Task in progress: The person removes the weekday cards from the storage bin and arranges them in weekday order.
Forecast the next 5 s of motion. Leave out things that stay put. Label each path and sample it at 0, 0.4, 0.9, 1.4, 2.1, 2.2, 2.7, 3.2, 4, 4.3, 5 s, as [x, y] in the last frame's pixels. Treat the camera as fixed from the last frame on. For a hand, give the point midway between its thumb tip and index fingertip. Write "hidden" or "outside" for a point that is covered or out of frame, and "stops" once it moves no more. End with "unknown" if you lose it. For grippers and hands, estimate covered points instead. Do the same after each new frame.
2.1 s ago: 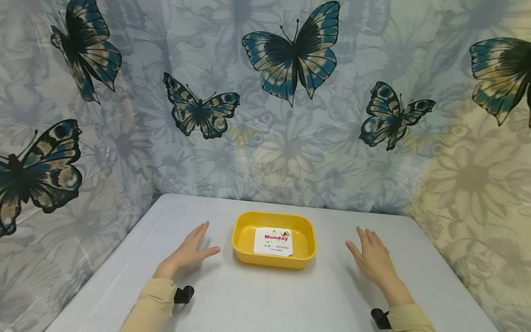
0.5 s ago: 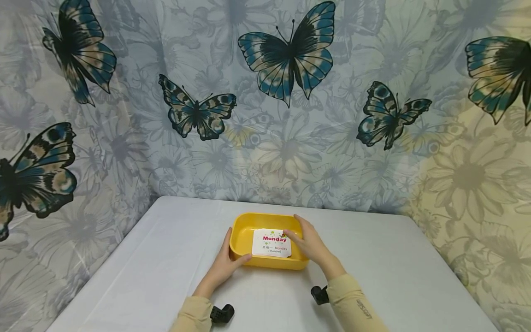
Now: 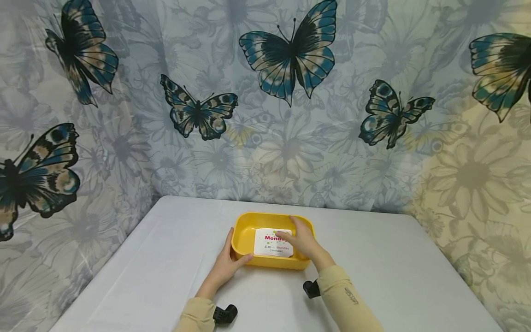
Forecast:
Monday flash card: [273, 243] [273, 243] [273, 243] [273, 243] [273, 243] [274, 243] [274, 243] [274, 243] [284, 232] [300, 231] [339, 243]
right hand: [290, 225] [288, 228] [290, 234] [291, 239] [292, 241] [293, 241] [293, 242] [293, 238] [304, 225] [323, 226] [362, 239]

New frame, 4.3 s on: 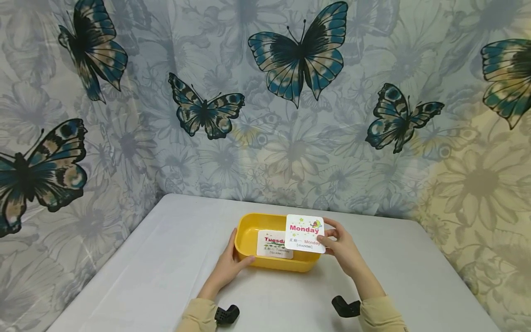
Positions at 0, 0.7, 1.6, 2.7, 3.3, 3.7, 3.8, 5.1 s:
Monday flash card: [304, 233] [343, 247] [332, 249] stops
right hand: [328, 229] [367, 243] [354, 246] [352, 248] [352, 248] [354, 248] [354, 247] [318, 223]

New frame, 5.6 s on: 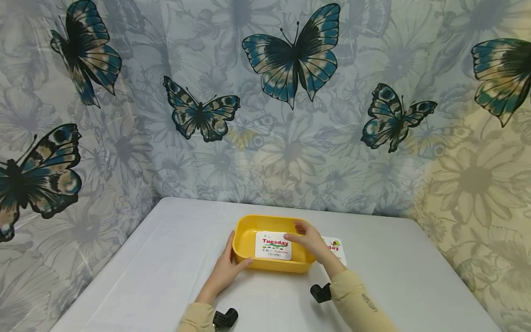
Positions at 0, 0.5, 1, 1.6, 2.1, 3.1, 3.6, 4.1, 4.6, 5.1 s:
Tuesday flash card: [273, 245] [273, 245] [273, 245] [274, 246] [274, 246] [274, 245] [278, 245] [279, 242] [282, 241] [285, 233]
right hand: [296, 229] [289, 237] [291, 240] [291, 244] [292, 245] [291, 246] [293, 244] [295, 238] [298, 232] [307, 225]

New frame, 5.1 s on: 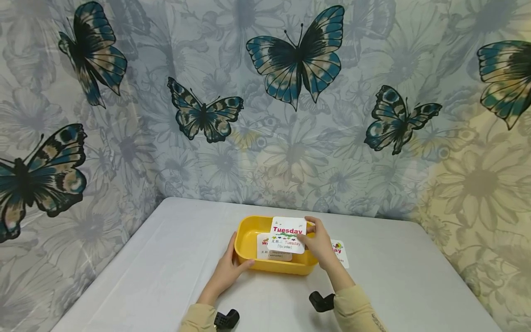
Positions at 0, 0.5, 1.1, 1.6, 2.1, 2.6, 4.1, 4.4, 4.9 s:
Tuesday flash card: [287, 234] [316, 231] [350, 243] [365, 251] [368, 256] [366, 257] stops
right hand: [310, 227] [341, 228] [375, 244] [389, 248] [391, 251] [388, 252] [388, 252] [391, 245] [382, 227]

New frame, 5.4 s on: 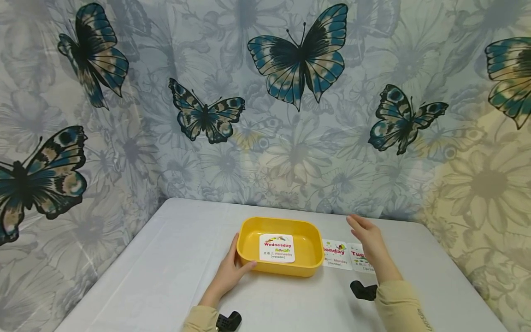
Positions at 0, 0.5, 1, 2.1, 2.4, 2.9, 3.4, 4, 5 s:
right hand: [359, 216] [323, 216] [302, 223] [294, 240] [292, 243] [293, 246] [294, 247] [293, 249] [296, 244]

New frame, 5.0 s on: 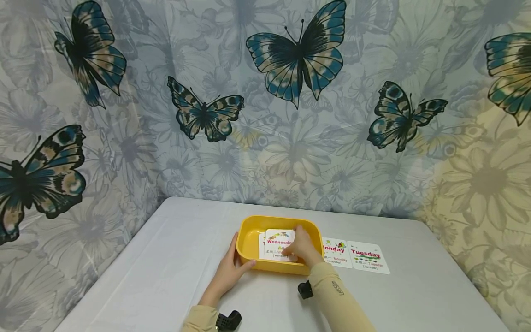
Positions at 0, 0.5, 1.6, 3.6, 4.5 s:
Wednesday flash card: [281, 245] [282, 239] [328, 235] [410, 264] [402, 263]
right hand: [295, 241] [298, 231] [354, 228] [439, 262] [431, 261]

